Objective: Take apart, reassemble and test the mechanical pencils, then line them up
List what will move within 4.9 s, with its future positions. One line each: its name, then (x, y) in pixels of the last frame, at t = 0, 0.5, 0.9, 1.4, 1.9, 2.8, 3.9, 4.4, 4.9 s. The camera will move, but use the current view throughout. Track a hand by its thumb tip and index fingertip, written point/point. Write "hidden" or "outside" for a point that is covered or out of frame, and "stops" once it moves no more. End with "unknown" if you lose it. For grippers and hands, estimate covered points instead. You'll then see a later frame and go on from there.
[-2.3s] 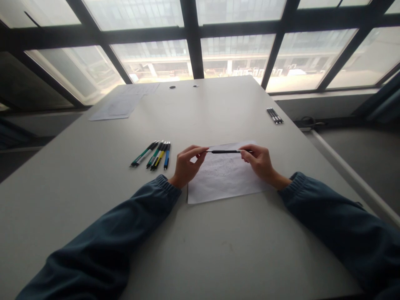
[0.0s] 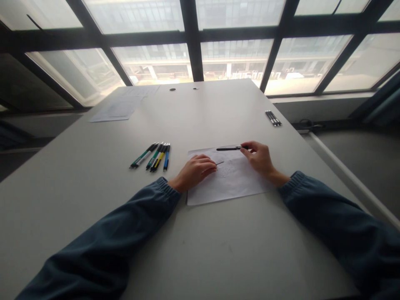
thin pencil refill tube: (217, 164) (220, 169) (220, 169) (219, 171) (219, 172) (219, 172) (220, 166) (221, 155) (221, 155)
left hand: (216, 170)/(218, 170) (216, 169)/(218, 169) (215, 166)/(216, 166) (212, 159)/(205, 162) (210, 160)/(208, 162) (206, 155)/(206, 158) (211, 160)/(210, 161) (209, 156)/(207, 157) (208, 155)/(206, 157)
right hand: (241, 148)/(241, 146) (239, 154)/(237, 150) (230, 169)/(231, 172) (232, 168)/(233, 172) (231, 168)/(233, 172) (239, 153)/(237, 157) (232, 164)/(231, 167) (238, 154)/(237, 157) (238, 154)/(237, 158)

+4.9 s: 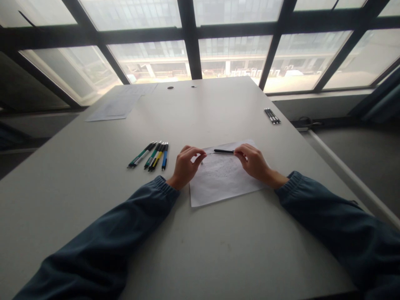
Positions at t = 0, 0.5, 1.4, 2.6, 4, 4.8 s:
left hand: (206, 154)/(204, 156) (208, 156)/(206, 157) (208, 155)/(202, 153) (206, 156)/(207, 152) (212, 161)/(214, 157) (211, 160)/(211, 160)
right hand: (236, 153)/(235, 157) (235, 155)/(234, 159) (236, 153)/(234, 157) (235, 154)/(233, 157) (233, 158)/(232, 161) (237, 152)/(232, 147)

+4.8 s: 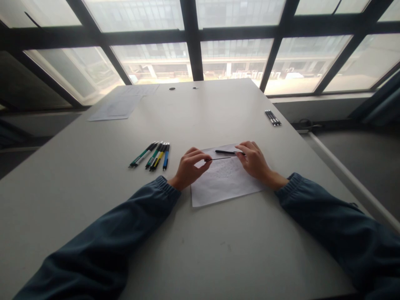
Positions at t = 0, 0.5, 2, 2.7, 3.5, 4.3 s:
black mechanical pencil: (227, 152) (229, 156) (233, 151) (226, 156) (225, 158) (224, 159)
thin pencil refill tube: (221, 158) (220, 158) (214, 153) (211, 157) hidden hidden
right hand: (238, 153)/(233, 149) (236, 158)/(233, 156) (240, 152)/(237, 151) (235, 157)/(232, 157) (234, 160)/(230, 160) (233, 161)/(230, 161)

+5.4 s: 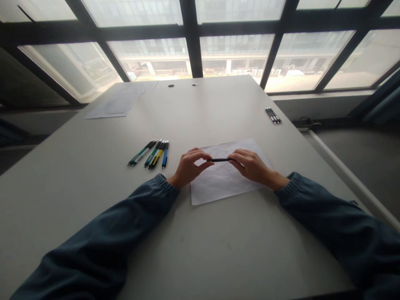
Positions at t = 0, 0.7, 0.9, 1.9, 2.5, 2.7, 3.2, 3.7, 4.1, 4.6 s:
left hand: (215, 163)/(212, 160) (215, 164)/(212, 160) (217, 166)/(213, 157) (213, 160)/(209, 160) (209, 155)/(204, 168) (211, 157)/(206, 167) (213, 160)/(212, 158) (204, 152)/(201, 169) (213, 158)/(208, 166) (212, 158)/(213, 156)

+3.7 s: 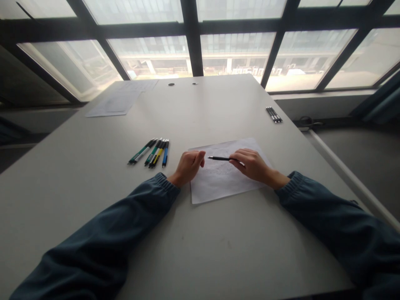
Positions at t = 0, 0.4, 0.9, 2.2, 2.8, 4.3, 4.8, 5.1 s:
black mechanical pencil: (224, 158) (224, 159) (226, 155) (249, 159) (248, 149) (245, 162) stops
white sheet of paper with scribbles: (227, 170) (227, 170) (227, 170) (227, 170) (227, 170) (238, 174) stops
left hand: (204, 151)/(201, 168) (213, 158)/(208, 165) (212, 158)/(213, 155) (203, 151)/(208, 153) (203, 159)/(209, 154) (216, 172)/(220, 161) stops
right hand: (231, 162)/(230, 162) (231, 163)/(230, 162) (231, 159)/(233, 157) (255, 135)/(256, 148) (265, 128)/(245, 139) (230, 161)/(233, 164) stops

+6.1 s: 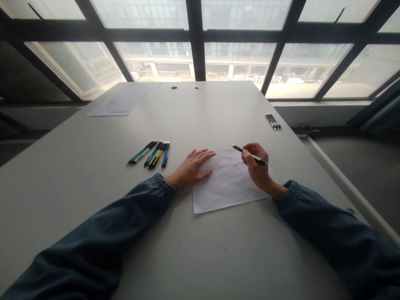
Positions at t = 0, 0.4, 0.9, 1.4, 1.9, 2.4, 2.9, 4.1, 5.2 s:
black mechanical pencil: (249, 154) (233, 162) (226, 154) (225, 154) (219, 151) (219, 150) (219, 149) (280, 120) (276, 120)
left hand: (211, 172)/(217, 155) (212, 162)/(212, 158) (208, 156)/(206, 157) (207, 156)/(205, 156) (202, 151)/(201, 149) (201, 151)/(201, 150) (200, 150)/(200, 150) (198, 148)/(195, 140) (198, 151)/(197, 143)
right hand: (244, 151)/(243, 150) (229, 167)/(226, 161) (247, 145)/(232, 151) (246, 146)/(235, 150) (241, 151)/(237, 152) (236, 152)/(235, 151) (240, 153)/(237, 152) (287, 128)/(286, 128) (282, 128)/(282, 129)

